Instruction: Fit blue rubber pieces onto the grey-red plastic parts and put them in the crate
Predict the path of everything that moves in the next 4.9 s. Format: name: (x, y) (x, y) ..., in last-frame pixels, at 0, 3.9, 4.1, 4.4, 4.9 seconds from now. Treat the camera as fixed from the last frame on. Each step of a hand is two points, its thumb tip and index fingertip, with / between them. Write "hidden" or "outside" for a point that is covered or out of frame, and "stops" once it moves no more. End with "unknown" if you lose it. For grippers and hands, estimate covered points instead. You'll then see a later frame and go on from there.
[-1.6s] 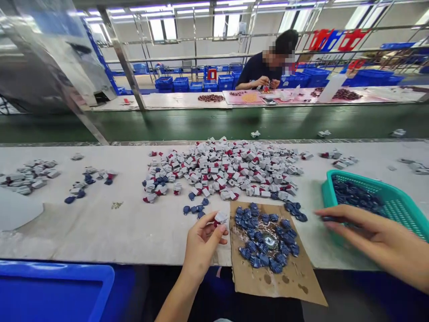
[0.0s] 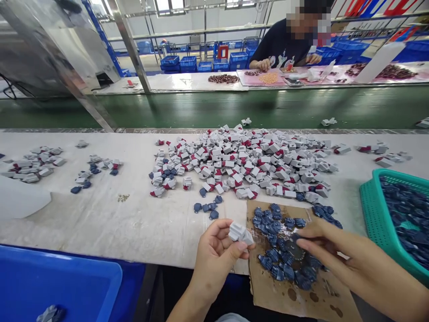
grey-red plastic part: hidden (203, 207) (215, 217) (236, 231) (236, 233)
blue rubber piece: hidden hidden hidden (294, 240) (298, 249)
left hand: (247, 238)/(236, 227) (206, 210)/(200, 199) (223, 221)/(214, 211) (242, 236)/(233, 225) (245, 242)/(234, 226)

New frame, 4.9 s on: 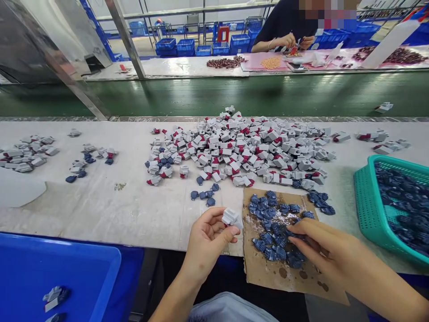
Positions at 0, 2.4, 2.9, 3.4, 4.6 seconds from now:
grey-red plastic part: (230, 110) (187, 112) (171, 130) (215, 193) (241, 235)
blue rubber piece: hidden hidden hidden (312, 227) (295, 226)
left hand: (240, 227)/(230, 212) (195, 106)/(192, 104) (184, 108)/(182, 127) (226, 198)/(219, 198) (257, 245)/(246, 234)

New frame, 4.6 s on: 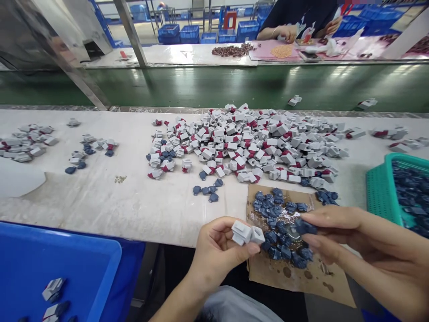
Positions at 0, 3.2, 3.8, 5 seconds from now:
grey-red plastic part: (295, 100) (246, 82) (228, 193) (264, 228)
blue rubber piece: hidden (344, 214) (295, 232) (288, 232)
left hand: (264, 246)/(252, 234) (247, 65)/(249, 83) (242, 202)/(234, 182) (291, 250)/(269, 229)
right hand: (308, 237)/(304, 220) (335, 222)/(322, 211) (305, 235)/(297, 239) (300, 239)/(293, 237)

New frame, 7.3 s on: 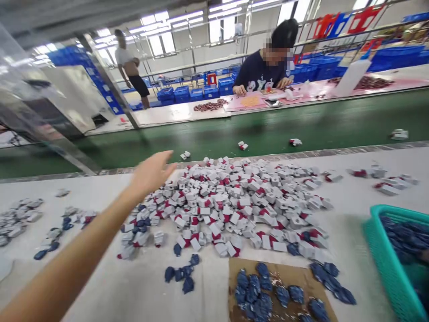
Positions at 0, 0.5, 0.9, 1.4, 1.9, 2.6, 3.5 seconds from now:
grey-red plastic part: (186, 156) (171, 151) (156, 172) (202, 305) outside outside outside
left hand: (182, 162)/(178, 153) (177, 148)/(174, 148) (168, 169)/(166, 178) outside/(226, 293) outside outside outside

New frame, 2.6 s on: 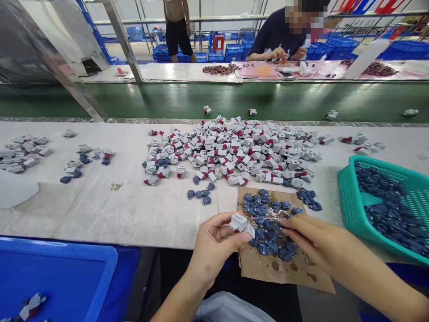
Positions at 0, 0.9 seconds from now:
grey-red plastic part: (242, 224) (252, 248)
blue rubber piece: (282, 225) (264, 244)
left hand: (255, 234)/(245, 215) (266, 261)/(257, 243)
right hand: (291, 229)/(282, 230) (273, 249)/(269, 259)

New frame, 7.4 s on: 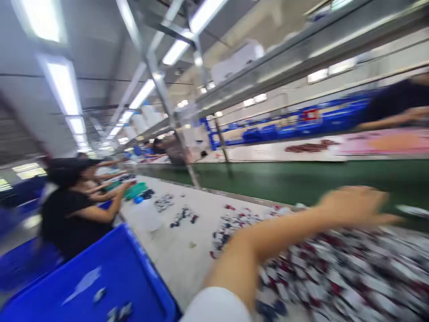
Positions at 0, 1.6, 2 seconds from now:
grey-red plastic part: (412, 211) hidden (272, 243)

